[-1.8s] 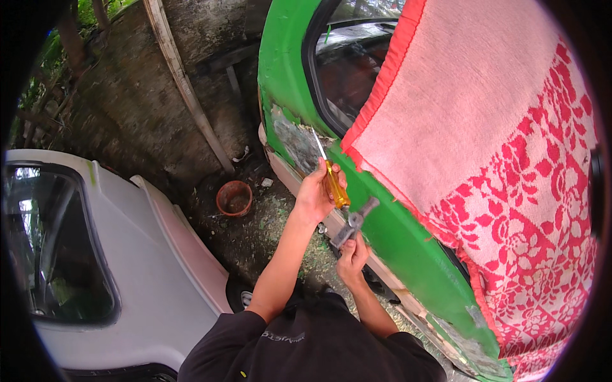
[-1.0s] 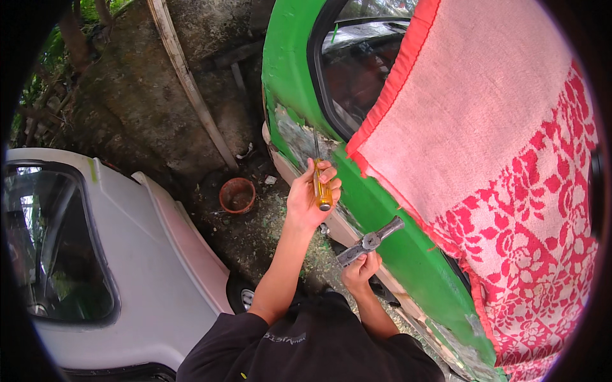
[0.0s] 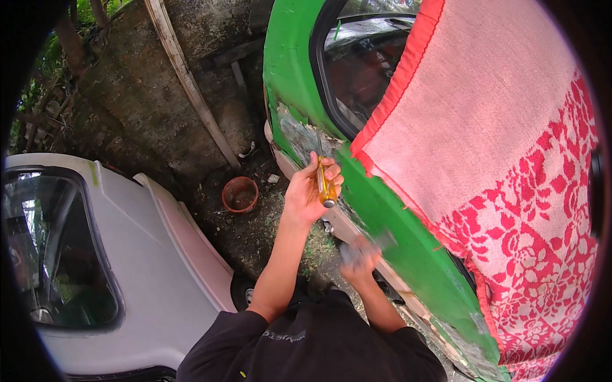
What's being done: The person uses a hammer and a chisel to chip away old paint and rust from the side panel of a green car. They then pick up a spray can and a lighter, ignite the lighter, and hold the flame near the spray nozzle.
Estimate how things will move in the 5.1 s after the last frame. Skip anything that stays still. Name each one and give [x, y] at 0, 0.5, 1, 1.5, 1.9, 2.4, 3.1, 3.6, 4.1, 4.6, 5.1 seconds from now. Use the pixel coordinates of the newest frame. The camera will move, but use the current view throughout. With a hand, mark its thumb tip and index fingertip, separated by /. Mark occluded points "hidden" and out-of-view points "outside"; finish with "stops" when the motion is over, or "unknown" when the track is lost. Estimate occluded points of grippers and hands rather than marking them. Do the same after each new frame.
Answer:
yellow-handled screwdriver (chisel): [322, 172] [330, 169] [340, 169] [340, 171] [340, 170] [328, 166] [322, 175] [325, 172] [304, 164] [320, 174] [317, 173]
steel hammer: [365, 250] [362, 207] [406, 256] [394, 262] [372, 247] [360, 209] [386, 232] [366, 238] [348, 251] [354, 223] [345, 253]
left hand: [311, 150]/[322, 162] [319, 150]/[331, 161] [328, 152]/[341, 162] [326, 151]/[340, 162] [325, 149]/[339, 160] [317, 148]/[330, 159] [311, 158]/[323, 171] [314, 151]/[324, 163] [296, 145]/[299, 157] [310, 158]/[322, 172] [309, 156]/[318, 171]
right hand: [345, 244]/[349, 245] [358, 226]/[358, 230] [382, 251]/[371, 250] [373, 240]/[367, 238] [366, 235]/[363, 228] [357, 226]/[358, 231] [373, 240]/[363, 246] [356, 245]/[355, 238] [344, 244]/[346, 243] [346, 235]/[347, 243] [337, 240]/[338, 241]

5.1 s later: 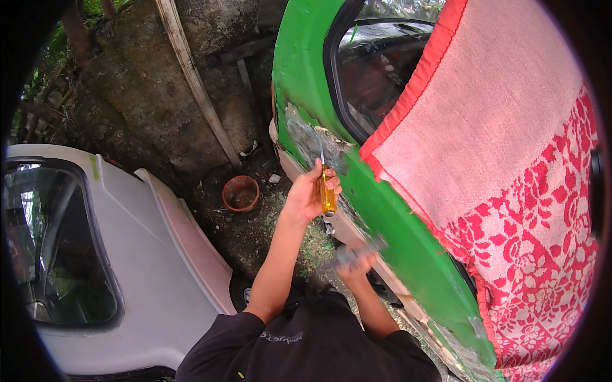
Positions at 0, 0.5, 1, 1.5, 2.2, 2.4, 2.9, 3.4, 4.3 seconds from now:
steel hammer: [350, 256] [354, 218] [376, 253] [367, 246] [374, 241] [375, 238] [371, 237] [340, 214] [356, 254]
right hand: [343, 242]/[343, 244] [350, 230]/[351, 235] [355, 245]/[355, 238] [357, 252]/[354, 245] [361, 252]/[355, 254] [362, 251]/[355, 253] [357, 247]/[353, 250] [346, 238]/[348, 242] [344, 242]/[346, 242]

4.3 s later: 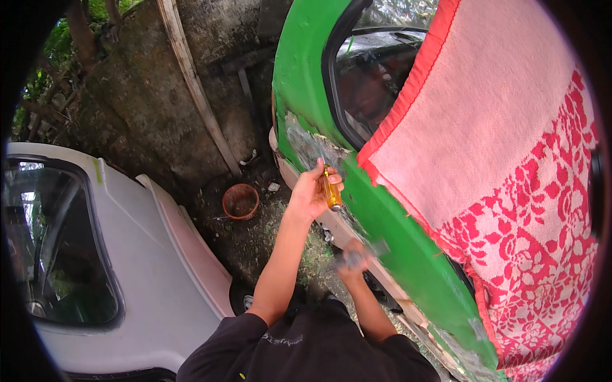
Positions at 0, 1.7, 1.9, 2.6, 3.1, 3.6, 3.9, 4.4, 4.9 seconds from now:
yellow-handled screwdriver (chisel): [326, 178] [319, 179] [318, 176] [327, 176] [306, 176] [321, 188] [320, 189] [318, 180] [318, 176]
steel hammer: [354, 258] [357, 238] [342, 213] [354, 234] [365, 240] [352, 220] [343, 224] [349, 225] [343, 227]
left hand: [318, 157]/[328, 172] [313, 158]/[323, 173] [312, 157]/[321, 171] [318, 157]/[328, 170] [300, 153]/[307, 164] [317, 175]/[330, 182] [314, 182]/[325, 188] [312, 172]/[321, 179] [313, 166]/[322, 176]
right hand: [342, 246]/[345, 247] [344, 236]/[343, 239] [343, 231]/[344, 234] [356, 245]/[346, 241] [356, 240]/[349, 232] [348, 237]/[343, 240] [342, 243]/[339, 244] [350, 245]/[345, 243] [341, 243]/[341, 237]

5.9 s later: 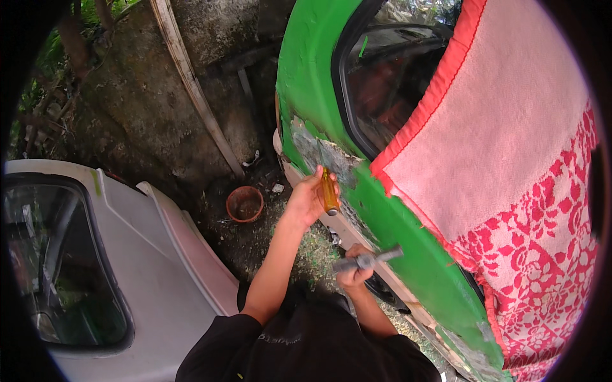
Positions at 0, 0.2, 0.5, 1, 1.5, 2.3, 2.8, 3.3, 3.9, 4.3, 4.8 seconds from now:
yellow-handled screwdriver (chisel): [326, 179] [329, 179] [335, 180] [328, 180] [323, 185] [316, 187] [305, 217] [295, 218] [301, 204] [306, 188] [308, 181]
steel hammer: [364, 261] [345, 226] [343, 228] [383, 269] [369, 237] [347, 240] [329, 224] [301, 230] [289, 216] [288, 189] [293, 183]
left hand: [318, 164]/[332, 177] [320, 166]/[334, 179] [321, 167]/[335, 179] [320, 165]/[334, 180] [312, 170]/[326, 184] [316, 170]/[320, 188] [305, 203]/[308, 219] [292, 208]/[301, 218] [298, 207]/[306, 206] [306, 186]/[309, 191] [306, 177]/[311, 188]
right hand: [344, 252]/[346, 244] [344, 239]/[345, 240] [346, 243]/[346, 243] [357, 253]/[355, 248] [356, 246]/[351, 245] [338, 252]/[333, 255] [330, 226]/[325, 218] [304, 239]/[300, 229] [307, 228]/[309, 223] [307, 197]/[302, 196] [308, 188]/[304, 186]

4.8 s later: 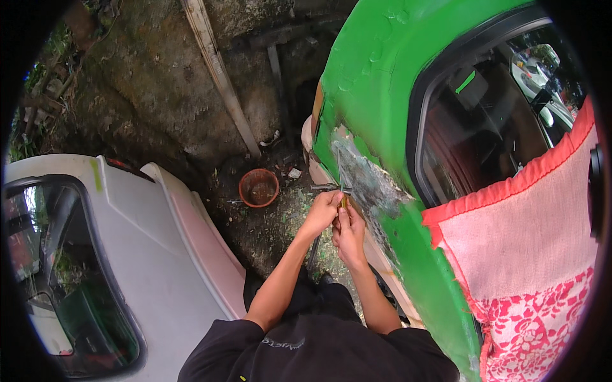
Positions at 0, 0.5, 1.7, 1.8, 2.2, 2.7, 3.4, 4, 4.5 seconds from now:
yellow-handled screwdriver (chisel): [342, 196] [338, 182] [339, 199] [334, 184] [344, 199] [347, 200] [344, 186] [341, 174] [342, 179]
steel hammer: [324, 194] [324, 185] [326, 195] [318, 187] [323, 201] [326, 198] [293, 196] [298, 203] [294, 200]
left hand: [340, 190]/[344, 202] [334, 181]/[340, 193] [336, 190]/[346, 205] [329, 180]/[342, 193] [339, 204]/[348, 213] [343, 202]/[350, 211] [314, 193]/[322, 199] [313, 198]/[323, 205] [304, 201]/[305, 192]
right hand: [342, 205]/[337, 200] [340, 193]/[332, 197] [337, 210]/[328, 212] [333, 194]/[324, 197] [341, 215]/[336, 209] [347, 213]/[339, 211] [345, 200]/[335, 205] [346, 190]/[335, 196] [346, 195]/[337, 186]

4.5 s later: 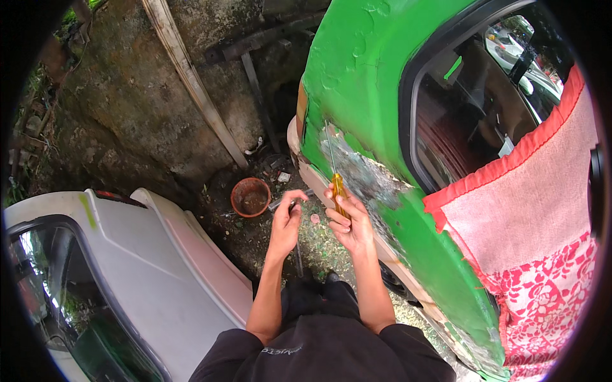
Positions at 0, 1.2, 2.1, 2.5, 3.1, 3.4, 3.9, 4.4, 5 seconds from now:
yellow-handled screwdriver (chisel): [337, 178] [351, 203] [341, 189] [335, 176] [352, 196] [359, 200] [363, 203] [334, 158] [358, 187]
steel hammer: [292, 205] [284, 216] [271, 216] [271, 221] [281, 225] [285, 223] [290, 227] [297, 240] [300, 247]
left hand: [301, 205]/[301, 196] [291, 216]/[282, 209] [280, 214]/[271, 209] [279, 221]/[269, 214] [289, 227]/[280, 220] [292, 221]/[282, 212] [299, 225]/[288, 219] [305, 237]/[293, 231] [308, 246]/[297, 241]
right hand: [343, 193]/[333, 186] [358, 216]/[345, 204] [347, 195]/[338, 204] [343, 191]/[333, 200] [359, 211]/[349, 219] [363, 206]/[353, 214] [363, 200]/[354, 207] [340, 168]/[330, 176] [355, 196]/[350, 200]

